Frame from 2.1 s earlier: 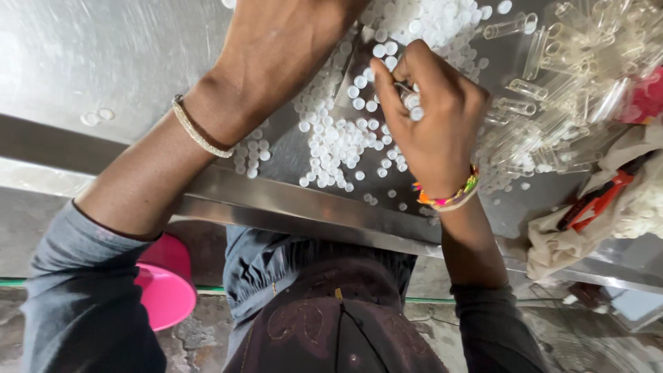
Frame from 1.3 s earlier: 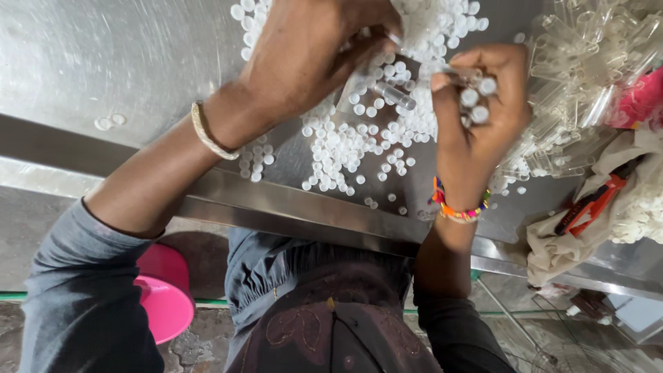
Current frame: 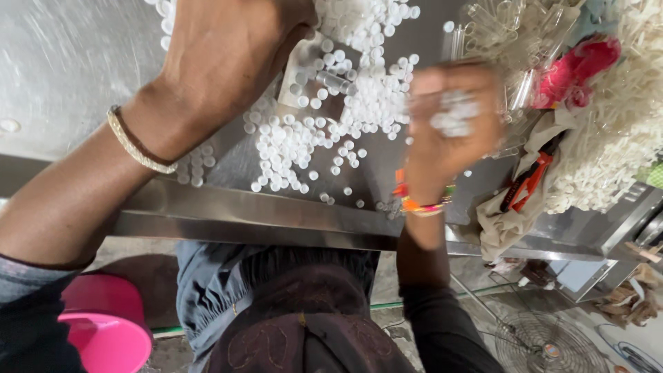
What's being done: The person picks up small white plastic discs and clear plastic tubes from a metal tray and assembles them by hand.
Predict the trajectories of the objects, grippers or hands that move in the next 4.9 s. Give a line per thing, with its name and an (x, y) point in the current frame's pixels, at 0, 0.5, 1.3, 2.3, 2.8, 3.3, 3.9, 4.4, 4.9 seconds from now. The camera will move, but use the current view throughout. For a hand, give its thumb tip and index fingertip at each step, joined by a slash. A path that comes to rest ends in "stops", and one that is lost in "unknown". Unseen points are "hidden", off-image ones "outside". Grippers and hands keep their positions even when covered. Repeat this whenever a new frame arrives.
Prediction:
handful of small white plastic discs: (454, 113) (402, 102) (366, 122) (441, 34) (420, 170) (368, 137) (424, 79) (390, 155) (382, 133)
clear plastic tube: hidden hidden hidden hidden (366, 115) (324, 91) hidden hidden hidden
clear plastic tube: hidden hidden hidden hidden hidden hidden (402, 58) (346, 103) (350, 84)
left hand: (293, 35)/(291, 28) (335, 105)/(340, 85) (314, 24)/(315, 22) (337, 82)/(340, 72) (341, 114)/(337, 85) (315, 61)/(318, 44) (330, 59)/(335, 39) (330, 105)/(326, 86) (337, 65)/(349, 47)
right hand: (432, 69)/(434, 71) (371, 78)/(378, 61) (337, 107)/(339, 91) (449, 36)/outside (372, 128)/(407, 119) (322, 102)/(352, 99) (401, 68)/(425, 36) (346, 114)/(371, 110) (337, 101)/(371, 95)

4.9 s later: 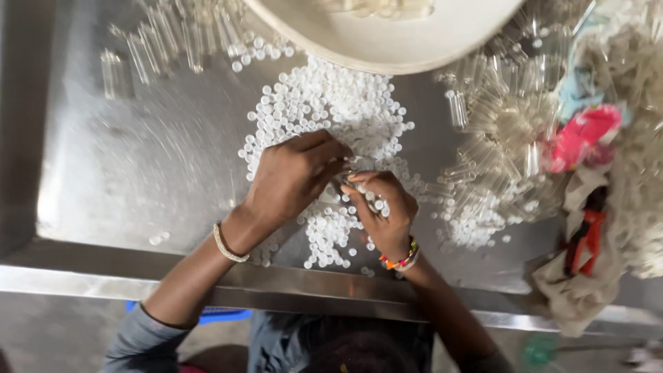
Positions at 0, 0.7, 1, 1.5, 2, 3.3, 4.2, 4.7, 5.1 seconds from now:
pile of small white plastic discs: (331, 124) (331, 124) (331, 124) (331, 124) (331, 124) (341, 147) (336, 158) (353, 133) (342, 123)
left hand: (340, 167)/(345, 156) (353, 245)/(350, 222) (347, 243)/(340, 214) (326, 228)/(299, 188) (215, 139)/(57, 61) (321, 103)/outside (342, 150)/(339, 34) (319, 154)/(303, 75) (296, 108)/(293, 76)
right hand: (347, 187)/(365, 181) (342, 196)/(352, 190) (373, 196)/(376, 182) (407, 157)/(408, 144) (386, 149)/(384, 141) (372, 128)/(424, 62) (353, 103)/(362, 46) (479, 8)/outside outside

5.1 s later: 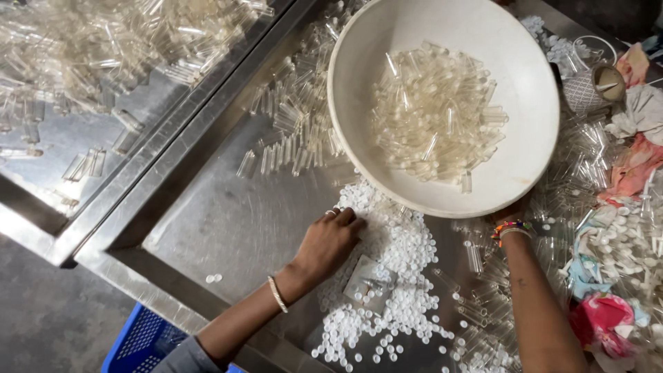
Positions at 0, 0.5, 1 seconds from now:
right hand: (480, 183)/(500, 161) (500, 186)/(518, 174) (435, 245)/(451, 230)

